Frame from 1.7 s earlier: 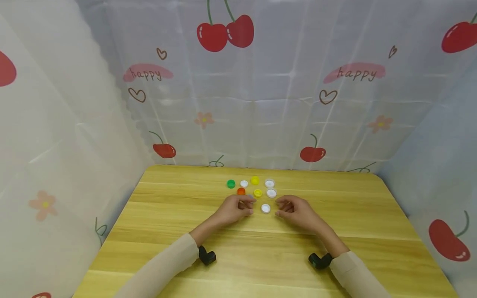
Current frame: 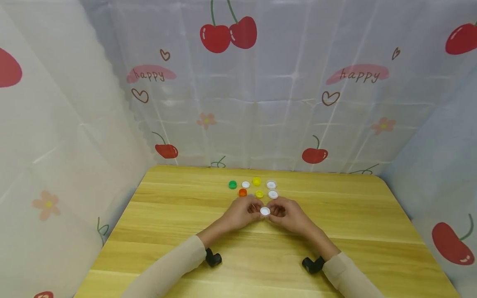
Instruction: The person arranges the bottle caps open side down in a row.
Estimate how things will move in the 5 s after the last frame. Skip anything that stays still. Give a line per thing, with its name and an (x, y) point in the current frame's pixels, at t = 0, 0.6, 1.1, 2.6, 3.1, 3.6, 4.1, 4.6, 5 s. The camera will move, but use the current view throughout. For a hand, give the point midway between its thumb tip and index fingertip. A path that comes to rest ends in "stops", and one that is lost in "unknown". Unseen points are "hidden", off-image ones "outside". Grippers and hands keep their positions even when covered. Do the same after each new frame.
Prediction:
white bottle cap with printed top: (265, 211) (263, 211) (262, 213) (262, 217) stops
left hand: (266, 213) (264, 212) (263, 215) (260, 218) stops

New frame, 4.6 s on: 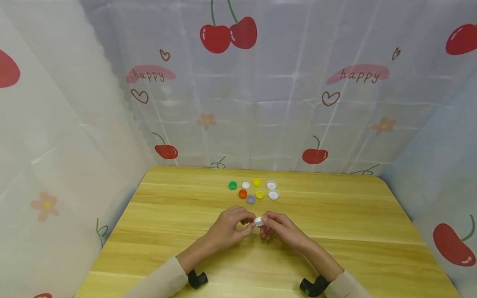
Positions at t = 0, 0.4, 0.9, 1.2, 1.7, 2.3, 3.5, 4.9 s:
white bottle cap with printed top: (259, 221) (259, 219) (256, 219) (253, 221) (235, 229) (209, 227) (204, 226) (204, 226)
left hand: (257, 224) (259, 221) (256, 222) (253, 223) (236, 231) (211, 229) (209, 227) (251, 203)
right hand: (263, 223) (262, 220) (259, 222) (257, 223) (239, 231) (213, 229) (217, 226) (254, 203)

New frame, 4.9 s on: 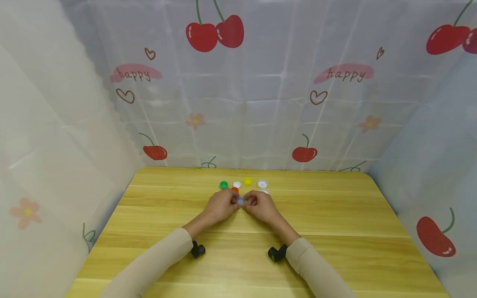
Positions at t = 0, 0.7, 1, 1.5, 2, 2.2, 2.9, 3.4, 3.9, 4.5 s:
gray bottle cap: (241, 201) (240, 204) (241, 209) (244, 215) (248, 215) (248, 217) (247, 221) (246, 219) (248, 221) (248, 222)
left hand: (242, 203) (242, 206) (243, 210) (244, 218) (245, 215) (245, 216) (245, 222) (244, 220) (245, 223) (248, 224)
right hand: (245, 203) (243, 206) (246, 210) (249, 217) (251, 217) (252, 219) (251, 222) (250, 221) (254, 222) (254, 223)

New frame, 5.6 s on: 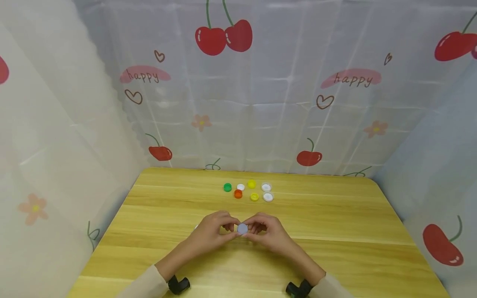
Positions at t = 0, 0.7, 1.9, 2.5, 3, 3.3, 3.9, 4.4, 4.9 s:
gray bottle cap: (242, 228) (220, 231) (216, 234) stops
orange bottle cap: (238, 194) (238, 194) (238, 194) (238, 194) (239, 195) (239, 195) (240, 199) (244, 208) (248, 218)
left hand: (243, 231) (221, 233) (224, 225) (233, 194) (239, 196) (240, 196) (241, 200) (246, 211) (250, 220)
right hand: (245, 231) (222, 233) (226, 226) (242, 195) (242, 196) (242, 196) (243, 201) (248, 212) (253, 221)

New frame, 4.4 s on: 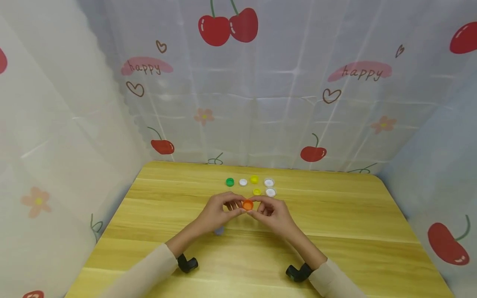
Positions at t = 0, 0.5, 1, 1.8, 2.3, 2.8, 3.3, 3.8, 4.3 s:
orange bottle cap: (247, 204) (251, 215) (253, 219) (250, 219) (252, 223) (252, 222) (249, 222) (241, 227) (233, 229)
left hand: (248, 207) (252, 216) (250, 221) (249, 222) (251, 226) (252, 226) (249, 225) (242, 229) (234, 232)
right hand: (251, 208) (255, 217) (255, 221) (256, 221) (258, 225) (256, 224) (253, 224) (245, 229) (236, 231)

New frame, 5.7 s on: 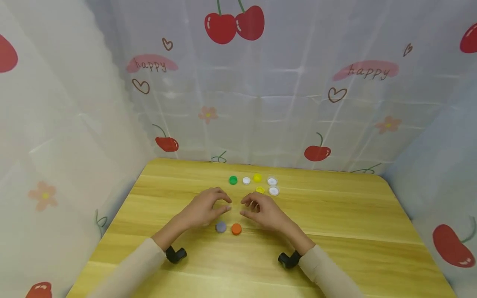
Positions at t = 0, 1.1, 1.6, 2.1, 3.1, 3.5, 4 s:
green bottle cap: (233, 180) (232, 180) (234, 181) (235, 184) (251, 197) (257, 201) (255, 206)
left hand: (232, 206) (233, 182) (234, 183) (235, 185) (249, 200) (255, 203) (252, 208)
right hand: (243, 208) (236, 182) (236, 183) (236, 185) (253, 201) (259, 204) (258, 208)

